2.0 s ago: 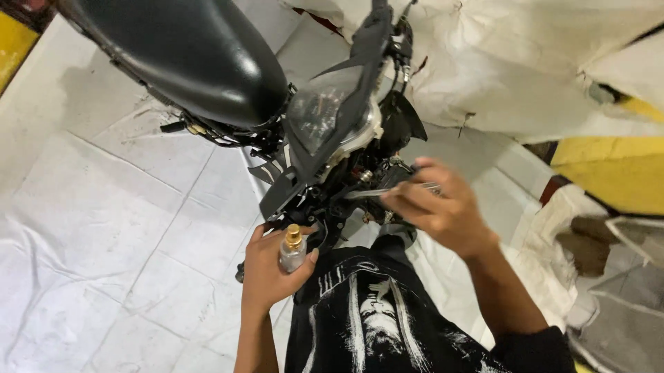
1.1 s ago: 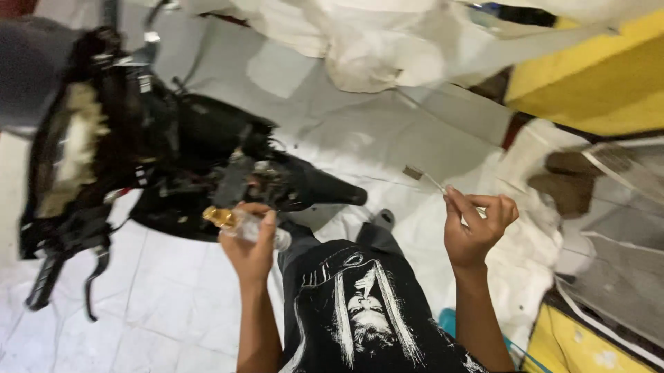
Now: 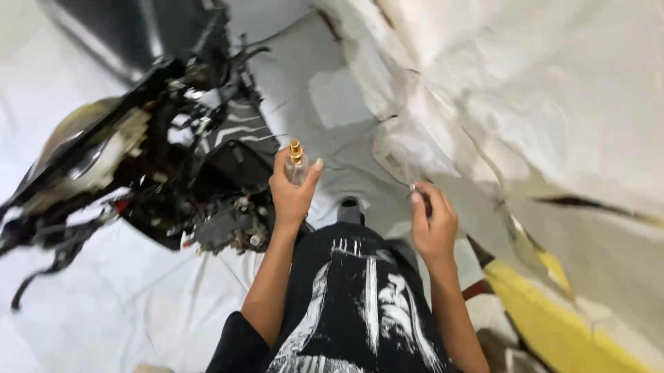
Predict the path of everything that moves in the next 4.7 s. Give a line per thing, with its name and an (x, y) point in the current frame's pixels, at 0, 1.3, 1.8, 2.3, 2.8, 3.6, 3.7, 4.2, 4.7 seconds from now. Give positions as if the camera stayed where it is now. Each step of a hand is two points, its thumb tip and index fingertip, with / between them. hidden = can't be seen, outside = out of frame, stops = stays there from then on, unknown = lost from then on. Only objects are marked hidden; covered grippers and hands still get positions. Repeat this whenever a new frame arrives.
small clear spray bottle with gold nozzle: (297, 166) (279, 156) (274, 152) (261, 146) (228, 137) (249, 149) (249, 148) (256, 157) (257, 159)
white toothbrush: (411, 184) (274, 93) (253, 111) (258, 115) (263, 107) (275, 89) (278, 92) (281, 93) (280, 112)
black motorcycle handlebar assembly: (104, 145) (104, 145) (104, 145) (104, 145) (104, 145) (120, 151) (117, 152) (133, 159) (130, 158)
left hand: (318, 167)/(303, 155) (245, 137)/(273, 140) (256, 129)/(279, 139) (246, 123)/(269, 139) (240, 121)/(211, 105) (265, 143)/(231, 119) (266, 143)/(231, 120) (272, 148)/(238, 130) (273, 148)/(240, 131)
right hand: (416, 194)/(413, 186) (289, 99)/(282, 100) (266, 116)/(261, 117) (261, 113)/(262, 118) (270, 105)/(269, 107) (281, 99)/(280, 102) (283, 98)/(281, 102) (285, 99)/(286, 100) (285, 107)/(284, 111)

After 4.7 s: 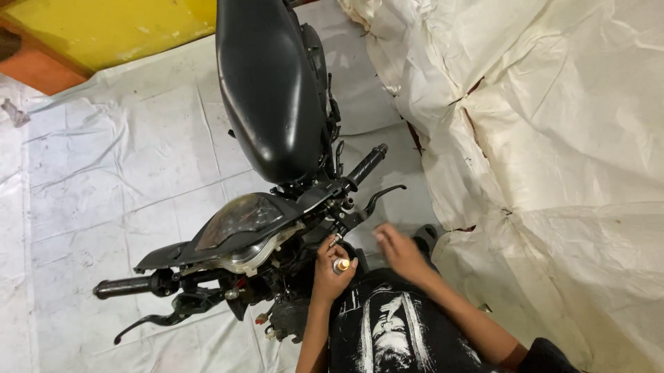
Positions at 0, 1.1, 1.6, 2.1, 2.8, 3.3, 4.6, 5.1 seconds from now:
white toothbrush: (376, 234) hidden (389, 213) (378, 215) (393, 201) (379, 209) (377, 226) (361, 236)
right hand: (382, 234)/(378, 234) (395, 217)/(388, 220) (389, 213)/(383, 216) (384, 220)/(378, 219) (384, 207)/(380, 210) (379, 210)/(375, 214) (375, 237)/(371, 243) (368, 241)/(367, 252)

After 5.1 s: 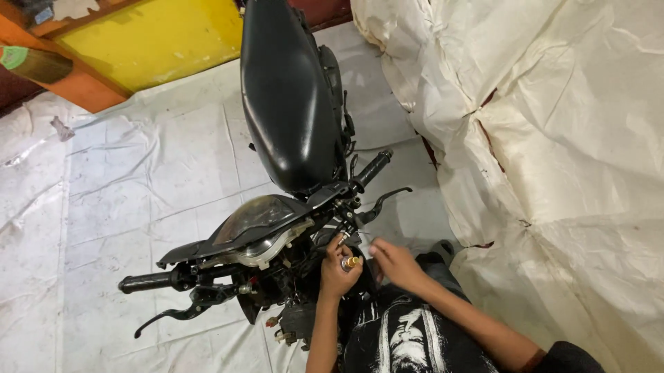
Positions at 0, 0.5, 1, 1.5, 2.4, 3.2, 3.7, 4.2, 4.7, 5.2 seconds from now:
small clear spray bottle with gold nozzle: (349, 263) (342, 257) (334, 267) hidden hidden (340, 262) (345, 252) (350, 256) (345, 256) (344, 255)
white toothbrush: (366, 241) (374, 238) (372, 236) (364, 241) (369, 238) (357, 240) (378, 234) (386, 220) (398, 214) (401, 211)
left hand: (361, 262)/(342, 237) (352, 253)/(344, 237) (325, 249)/(337, 239) (343, 258)/(341, 237) (347, 251)/(340, 233) (359, 258)/(337, 229) (358, 246)/(337, 234) stops
right hand: (373, 247)/(372, 257) (379, 242)/(377, 251) (375, 240)/(372, 251) (371, 249)/(371, 255) (371, 243)/(372, 249) (363, 247)/(367, 254) (383, 233)/(382, 243) (396, 230)/(394, 238) (401, 220)/(398, 224) (403, 213)/(397, 220)

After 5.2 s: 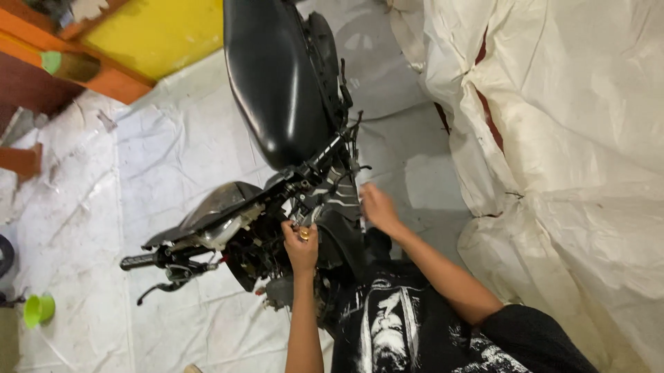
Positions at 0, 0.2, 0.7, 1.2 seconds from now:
white toothbrush: (359, 189) (341, 191) (354, 190) (345, 199)
right hand: (360, 190)/(357, 197) (350, 198)/(350, 204) (356, 201)/(354, 207) (350, 207)/(351, 214)

